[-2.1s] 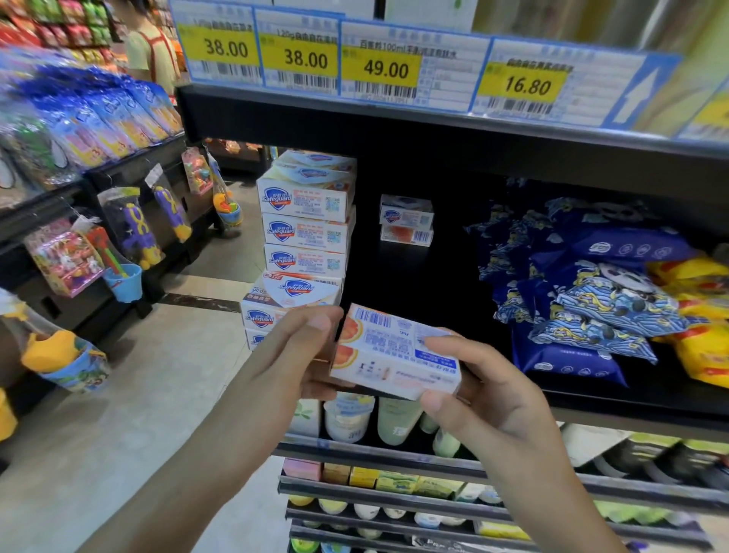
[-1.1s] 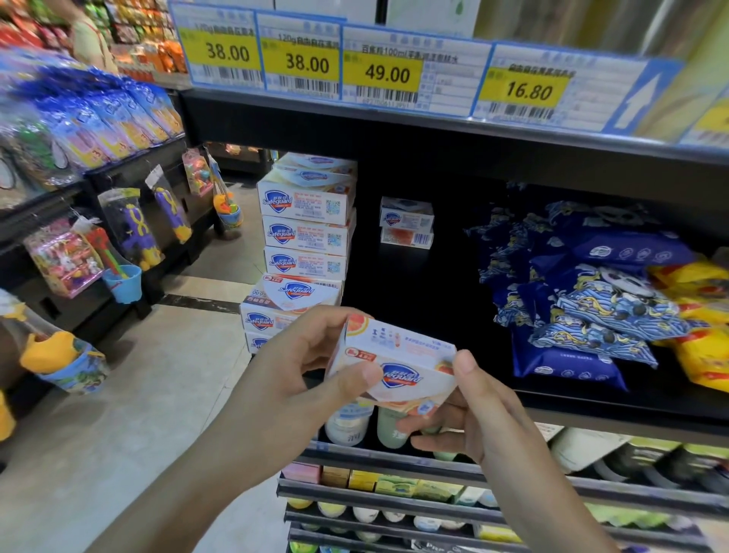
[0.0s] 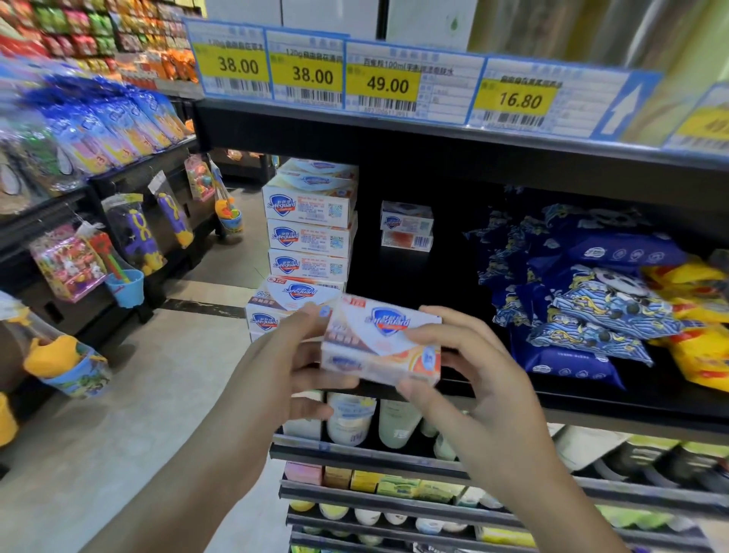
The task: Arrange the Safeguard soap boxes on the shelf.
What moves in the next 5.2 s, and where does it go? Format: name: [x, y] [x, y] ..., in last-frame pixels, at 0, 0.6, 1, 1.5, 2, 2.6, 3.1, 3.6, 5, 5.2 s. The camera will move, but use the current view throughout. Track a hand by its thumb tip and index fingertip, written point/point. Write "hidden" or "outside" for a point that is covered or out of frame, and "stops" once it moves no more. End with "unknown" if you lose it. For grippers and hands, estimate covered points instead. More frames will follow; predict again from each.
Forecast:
white Safeguard grapefruit soap box: [382, 342] [294, 286] stops
white Safeguard grapefruit soap box: [407, 218] [407, 218] [407, 218] [398, 218] [397, 217] [396, 220] [397, 223] [427, 327] [418, 380] [417, 374]
left hand: [318, 308]/[347, 322] [301, 391]/[311, 369] [319, 408]/[326, 380] [315, 401]/[327, 375] [315, 394]/[328, 373] [309, 401]/[324, 379] [311, 396]/[324, 376] [350, 399]/[345, 353] [378, 405]/[384, 326] [386, 401]/[387, 343]
right hand: [403, 385]/[406, 344] [314, 310]/[324, 276] [380, 269]/[389, 250] [390, 237]/[413, 206] [395, 237]/[414, 210] [398, 237]/[410, 213] [403, 236]/[417, 215] [440, 368]/[452, 333] [451, 394]/[436, 357] [462, 380]/[431, 357]

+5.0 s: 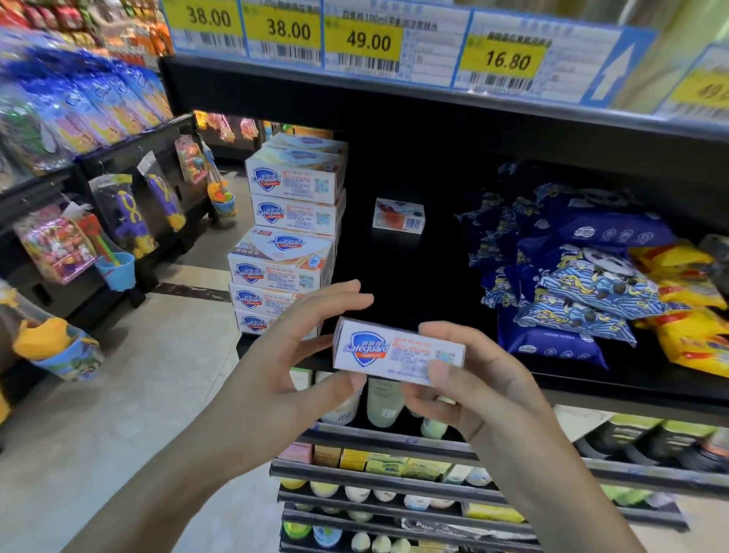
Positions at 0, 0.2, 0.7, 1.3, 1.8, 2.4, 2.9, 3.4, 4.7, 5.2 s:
white Safeguard grapefruit soap box: [399, 355] [399, 348] [395, 348] [393, 352] [404, 348] [390, 366] [378, 359] [348, 331] [281, 232] [281, 232]
left hand: [360, 381]/[367, 302] [368, 377]/[370, 319] [367, 352]/[373, 319] [365, 334]/[371, 330] [347, 379]/[366, 296] [382, 378]/[376, 317] [366, 358]/[358, 325] [287, 295]/[322, 318] [416, 335]/[412, 315] [416, 339]/[411, 317]
right hand: [432, 369]/[419, 333] [444, 354]/[414, 334] [419, 394]/[453, 298] [408, 402]/[405, 358] [423, 381]/[433, 333] [443, 359]/[402, 354] [417, 404]/[439, 324] [375, 381]/[375, 334] [402, 236]/[407, 207] [386, 235]/[398, 210]

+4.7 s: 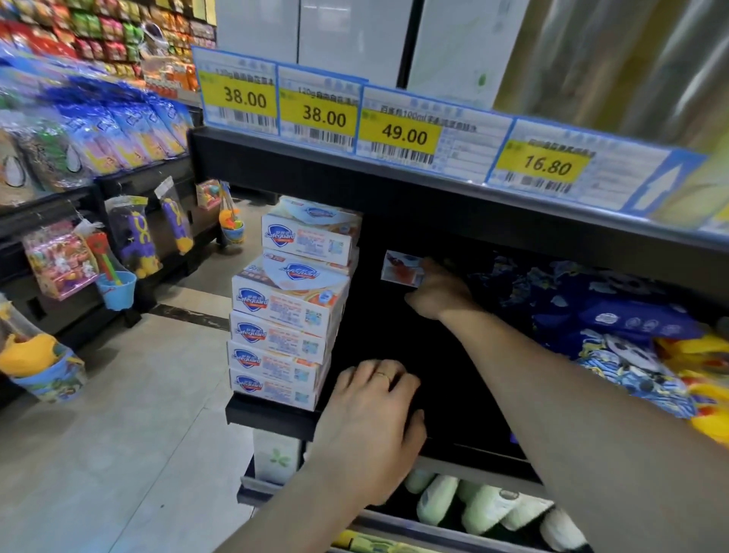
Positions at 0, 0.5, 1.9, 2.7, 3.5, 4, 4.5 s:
white and red Safeguard pomegranate soap box: [403, 269] [393, 271] [387, 482] [407, 486] [397, 509] [382, 487] [391, 465]
left hand: [421, 413]/[418, 386] [420, 415]/[416, 388] [360, 460]/[360, 402] [363, 512]/[356, 385] [370, 462]/[368, 426] [348, 438]/[365, 417] [337, 394]/[348, 388]
right hand: [411, 294]/[418, 264] [393, 290]/[408, 265] [419, 537]/[436, 451] [440, 492]/[429, 438] [457, 530]/[465, 400] [399, 529]/[404, 443] [415, 502]/[417, 438]

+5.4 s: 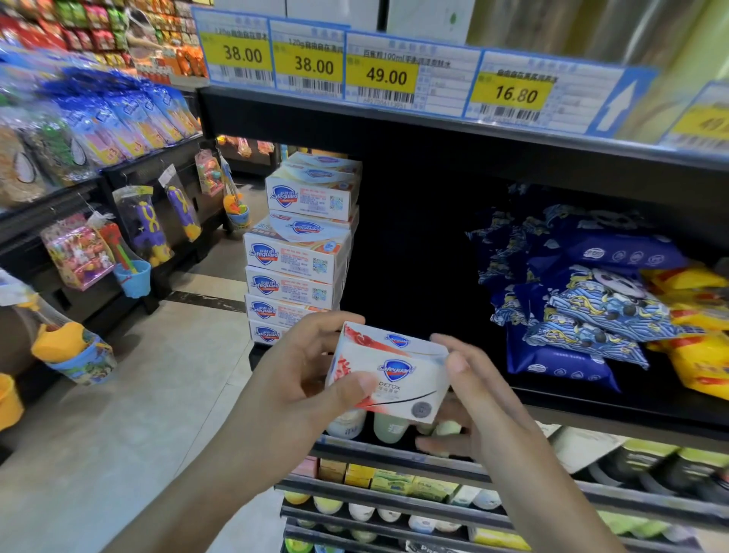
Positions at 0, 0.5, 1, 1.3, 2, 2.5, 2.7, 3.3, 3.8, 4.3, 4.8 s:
white Safeguard grapefruit soap box: [297, 247] [297, 247] [297, 247] [297, 247] [297, 247] [293, 248] [292, 248] [466, 337] [417, 264] [407, 248] [411, 243]
white and red Safeguard pomegranate soap box: [390, 372] [384, 361] [408, 255] [395, 241] [394, 234] [394, 234] [394, 234] [394, 234] [394, 234] hidden hidden
white Safeguard soap box: [311, 193] [311, 193] [311, 193] [311, 193] [311, 193] [307, 192] [321, 194] [425, 216] [410, 217] [403, 215] [399, 214]
left hand: [375, 380]/[364, 327] [373, 344]/[360, 325] [343, 353]/[356, 344] [310, 332]/[323, 317] [269, 262]/[275, 234] [306, 264]/[289, 218] [304, 265]/[283, 218] [466, 358]/[440, 310] [394, 261]/[397, 234] [383, 248]/[384, 232] [391, 250]/[386, 224]
right hand: [421, 345]/[417, 335] [396, 410]/[387, 347] [420, 267]/[419, 246] [413, 251]/[404, 233] [389, 190]/[389, 177] [320, 207]/[329, 183] [338, 200]/[341, 178] [436, 224]/[440, 205] [426, 221]/[429, 206] [424, 217]/[420, 209] [421, 217]/[417, 208]

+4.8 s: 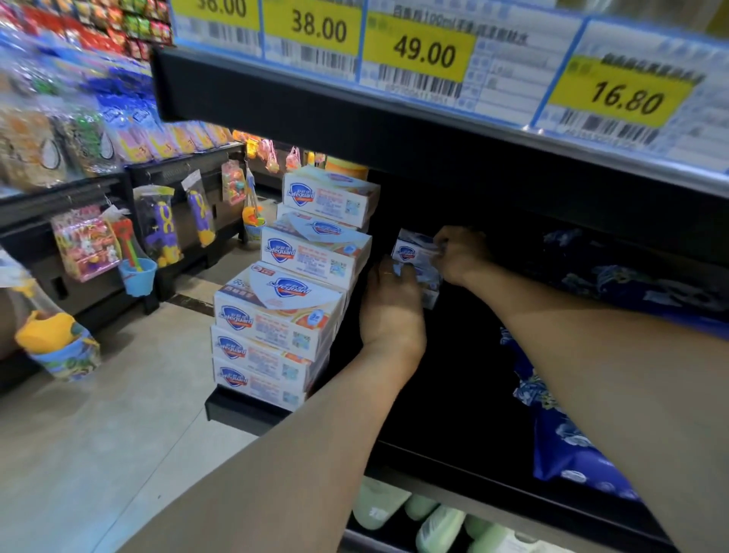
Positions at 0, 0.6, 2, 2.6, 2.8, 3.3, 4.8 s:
white Safeguard grapefruit soap box: [426, 285] [399, 289] [399, 289] hidden hidden hidden hidden
white Safeguard soap box: [316, 249] [340, 250] [425, 310] [416, 322] stops
white Safeguard soap box: [330, 196] [328, 194] [420, 274] [416, 275] [416, 275] [416, 275] hidden
white Safeguard soap box: [319, 218] [319, 218] [319, 218] [319, 218] [319, 218] [319, 224] [432, 238]
white Safeguard soap box: hidden hidden [312, 268] [312, 268] [320, 268] [342, 270] [424, 272]
left hand: [401, 290]/[400, 259] [358, 268]/[308, 224] [434, 326]/[396, 281] [473, 352]/[443, 298] [404, 282]/[375, 252] [360, 280]/[292, 241] [464, 291]/[402, 262]
right hand: [440, 257]/[438, 246] [335, 195]/[344, 203] [442, 289]/[441, 265] [419, 222]/[417, 223] [349, 225]/[358, 221] [342, 238]/[348, 223] [456, 243]/[442, 231]

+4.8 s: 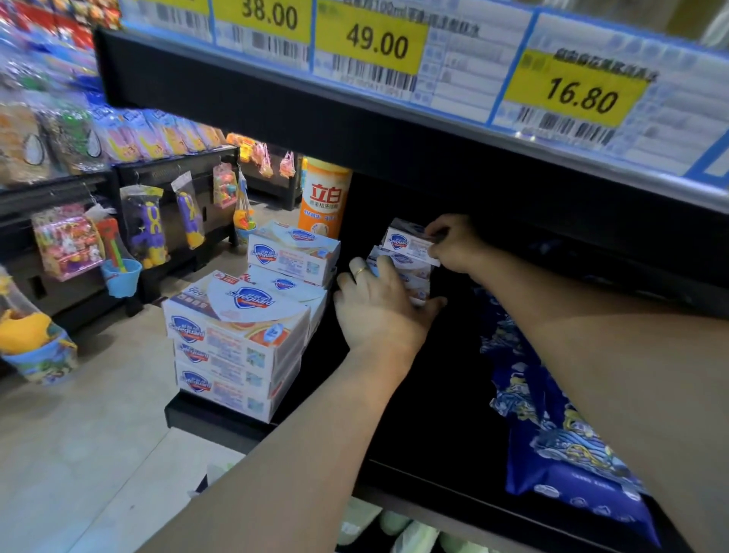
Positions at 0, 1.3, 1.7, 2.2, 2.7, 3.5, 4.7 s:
white Safeguard grapefruit soap box: [237, 320] [283, 316] [279, 318] [416, 285] [410, 294] [394, 289] [390, 270]
white Safeguard soap box: [412, 243] [399, 232] [399, 232] hidden hidden hidden hidden
white Safeguard soap box: [404, 277] [389, 305] [389, 305] [389, 305] [389, 305] [389, 305] hidden
white Safeguard soap box: [294, 253] [291, 250] [294, 248] [423, 244] [410, 245] [392, 240] [399, 239]
white Safeguard grapefruit soap box: [228, 366] [228, 366] [228, 366] [228, 366] [228, 366] [228, 366] [157, 348]
white and red Safeguard pomegranate soap box: hidden hidden hidden [241, 288] [241, 288] [241, 288] [220, 291]
left hand: [444, 298]/[382, 267] [323, 322]/[255, 274] [302, 333]/[247, 256] [437, 290]/[378, 255] [450, 282]/[381, 250] [389, 286]/[334, 232] [244, 376]/[176, 279]
right hand: [438, 249]/[426, 237] [297, 259]/[309, 242] [309, 261]/[307, 235] [436, 256]/[436, 251] [426, 261]/[419, 259] [406, 214]/[403, 242] [278, 327]/[295, 287]

